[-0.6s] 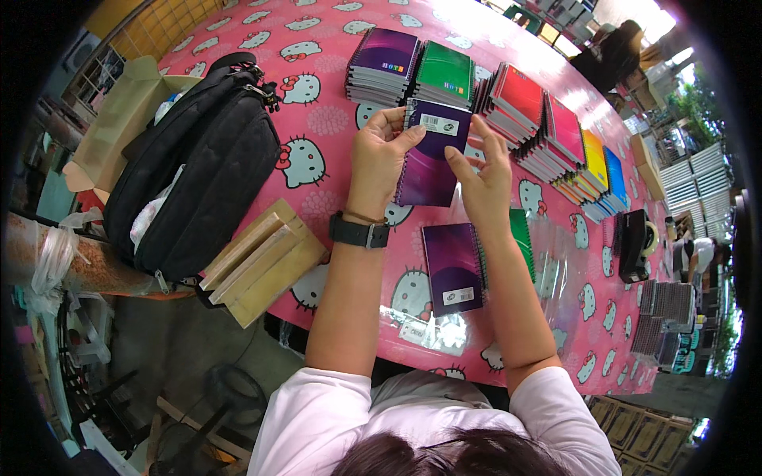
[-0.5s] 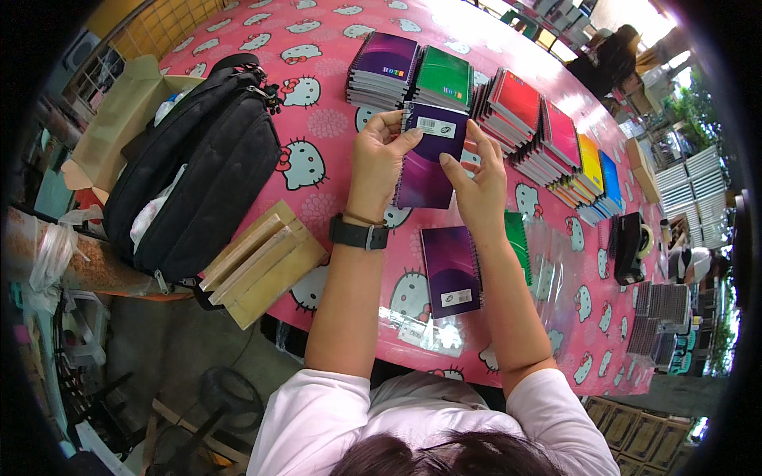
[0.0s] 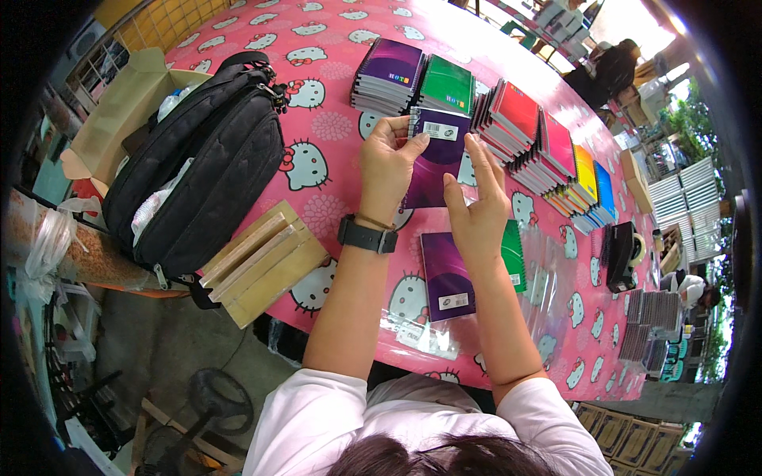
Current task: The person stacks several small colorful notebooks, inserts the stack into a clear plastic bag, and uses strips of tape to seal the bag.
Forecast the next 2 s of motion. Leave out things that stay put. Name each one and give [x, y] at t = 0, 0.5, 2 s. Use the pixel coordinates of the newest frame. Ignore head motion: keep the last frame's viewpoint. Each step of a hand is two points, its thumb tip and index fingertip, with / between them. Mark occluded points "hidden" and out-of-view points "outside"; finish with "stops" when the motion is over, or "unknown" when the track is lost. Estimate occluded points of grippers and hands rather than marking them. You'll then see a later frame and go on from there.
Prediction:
purple spiral notebook with barcode label: [436, 158] [446, 162] [491, 209]
left hand: [426, 135]/[417, 119] [431, 135]/[420, 119] [454, 145]/[454, 125]
right hand: [447, 180]/[472, 137] [437, 196]/[465, 145] [501, 199]/[495, 181]

